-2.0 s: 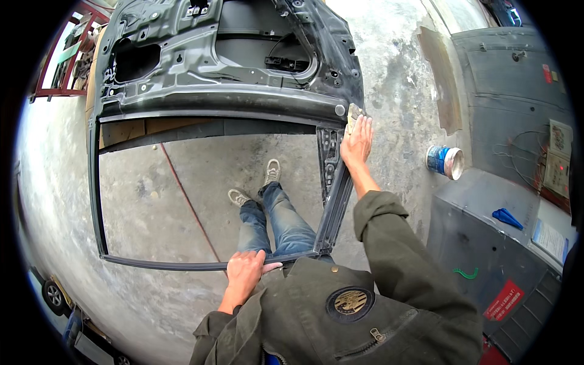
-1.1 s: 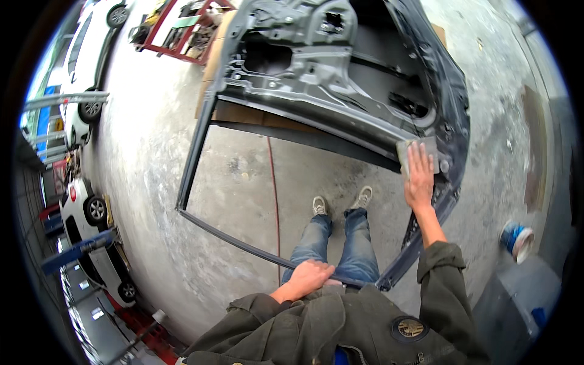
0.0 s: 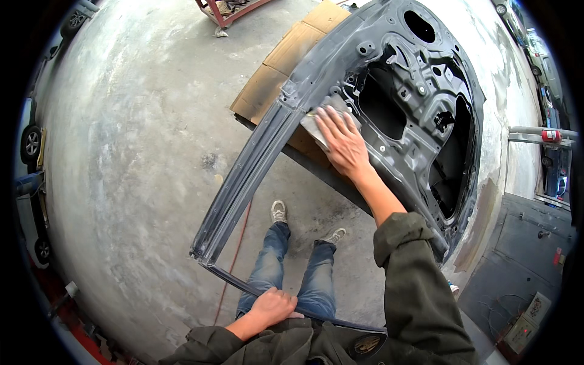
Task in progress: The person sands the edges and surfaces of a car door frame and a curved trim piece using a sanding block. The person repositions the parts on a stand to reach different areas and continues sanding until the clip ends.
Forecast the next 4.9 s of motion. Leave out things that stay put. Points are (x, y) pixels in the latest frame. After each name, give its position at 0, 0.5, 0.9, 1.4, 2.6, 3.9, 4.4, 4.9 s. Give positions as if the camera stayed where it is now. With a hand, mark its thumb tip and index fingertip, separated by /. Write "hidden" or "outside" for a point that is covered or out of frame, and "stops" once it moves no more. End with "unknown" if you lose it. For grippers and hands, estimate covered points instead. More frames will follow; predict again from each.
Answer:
dark gray car door shell: (379, 155) (382, 157) (387, 171) (394, 189) (400, 194) (407, 202) (418, 224) (436, 254)
gray sanding block: (327, 120) (331, 104) (375, 188) (429, 270) (398, 309) (353, 339) (343, 341) (356, 326)
left hand: (300, 317)/(284, 304) (299, 315)/(284, 305) (291, 314)/(273, 303) (275, 306)/(257, 294) (284, 296)/(262, 283) (294, 297)/(281, 277) (294, 296)/(288, 278) (355, 307)/(350, 298)
right hand: (331, 144)/(322, 117) (324, 122)/(322, 96) (371, 204)/(371, 182) (420, 279)/(428, 266) (397, 315)/(399, 306) (364, 349)/(367, 338) (351, 350)/(352, 341) (358, 331)/(358, 324)

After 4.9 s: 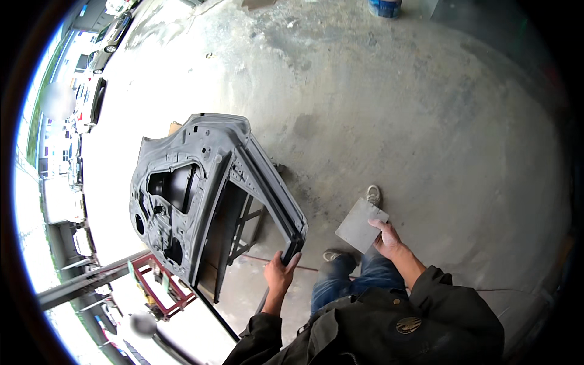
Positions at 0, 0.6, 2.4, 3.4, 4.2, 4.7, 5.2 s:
dark gray car door shell: (208, 201) (206, 212) (206, 241) (200, 253) (175, 203) (176, 215) (179, 207)
gray sanding block: (361, 224) (371, 202) (324, 296) (306, 256) (304, 231) (299, 241) (298, 229)
left hand: (299, 255)/(285, 262) (303, 273)/(288, 279) (256, 332)/(245, 329) (227, 351)/(218, 352) (223, 350)/(215, 353) (222, 347)/(213, 349) (220, 345)/(210, 347)
right hand: (371, 221)/(368, 214) (372, 200)/(371, 193) (323, 298)/(325, 293) (307, 257)/(306, 253) (308, 231)/(306, 229) (287, 257)/(294, 232) (311, 228)/(308, 220)

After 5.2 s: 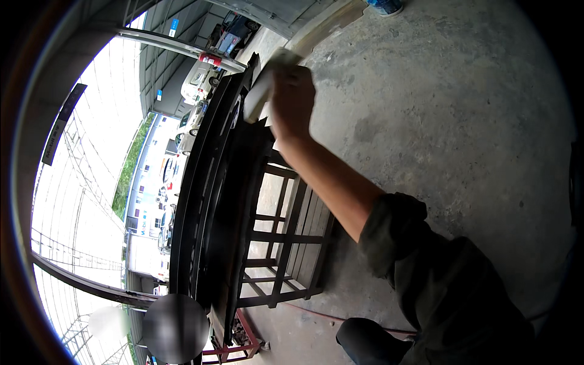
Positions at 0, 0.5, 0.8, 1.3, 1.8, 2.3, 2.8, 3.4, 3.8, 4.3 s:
dark gray car door shell: (203, 187) (194, 205) (218, 205) (181, 247) (177, 300) (174, 349) outside outside outside (201, 363)
gray sanding block: (265, 84) (200, 180) (255, 112) (269, 286) (220, 252) (201, 324) outside outside (184, 364) (166, 311)
right hand: (274, 65)/(280, 73) (192, 186)/(194, 169) (246, 99)/(249, 104) (273, 277)/(269, 264) (236, 261)/(221, 253) (200, 317)/(193, 328) outside outside (185, 358)/(174, 364) (168, 301)/(152, 310)

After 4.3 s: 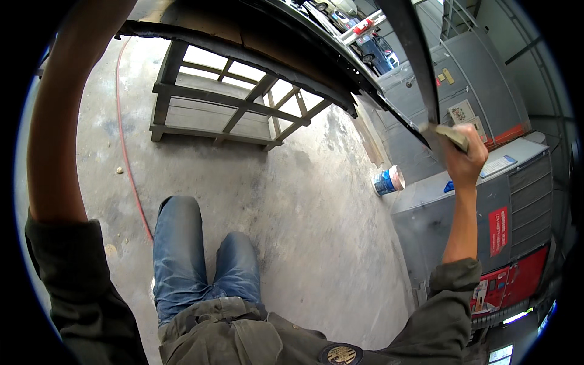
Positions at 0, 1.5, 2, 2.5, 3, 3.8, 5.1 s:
dark gray car door shell: (310, 32) (299, 27) (292, 26) (263, 19) (291, 25) (342, 70) (407, 98)
gray sanding block: (443, 139) (381, 85) (377, 82) (347, 51) (376, 86) (415, 141) hidden
right hand: (437, 128)/(452, 129) (378, 48)/(413, 61) (379, 49)/(415, 62) (360, 29)/(403, 38) (369, 49)/(410, 59) (422, 124)/(437, 127) unknown

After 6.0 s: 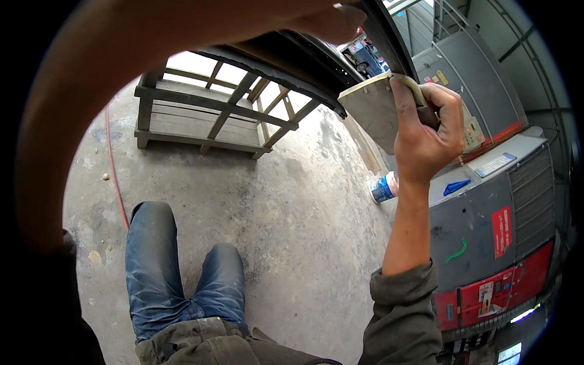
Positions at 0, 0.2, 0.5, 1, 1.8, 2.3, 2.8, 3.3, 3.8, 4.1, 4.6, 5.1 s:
dark gray car door shell: (324, 53) (297, 33) (310, 36) (292, 30) hidden (348, 56) (336, 51) (323, 45) (339, 20) (327, 29) outside outside
gray sanding block: (379, 108) (366, 82) (378, 86) (368, 70) (374, 17) (426, 172) (429, 202) (405, 153) (396, 119) (193, 46) outside outside
left hand: outside (320, 17)/(304, 2) (310, 52)/(300, 17) (317, 91)/(320, 22) unknown
right hand: (391, 81)/(414, 90) (379, 59)/(405, 69) (381, 50)/(410, 57) (382, 59)/(408, 69) (326, 2)/outside outside (436, 181)/(439, 191) (413, 155)/(411, 150) (413, 131)/(403, 120) (229, 41)/(231, 41) outside outside/(130, 2)

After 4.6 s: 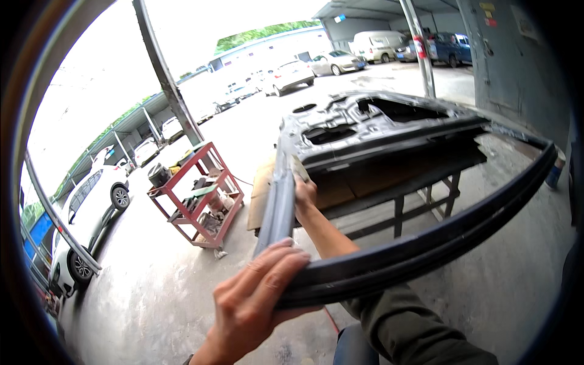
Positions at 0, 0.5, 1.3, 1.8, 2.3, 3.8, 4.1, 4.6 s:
dark gray car door shell: (383, 146) (412, 179) (408, 153) (402, 145) (384, 133) (404, 139) (410, 178) (412, 222)
gray sanding block: (299, 172) (295, 216) (435, 213) hidden hidden hidden hidden hidden
left hand: (319, 299)/(301, 253) (314, 316)/(293, 242) (267, 250)/(242, 203) (226, 278)/(189, 245) (227, 276)/(188, 236) (227, 279)/(196, 250) (246, 289)/(206, 247) (266, 297)/(206, 250)
right hand: (295, 170)/(291, 173) (283, 241)/(277, 238) (448, 207)/(442, 207) (492, 134)/(490, 132) (507, 134)/(506, 130) (465, 138)/(471, 128) (483, 130)/(479, 133) (423, 153)/(425, 141)

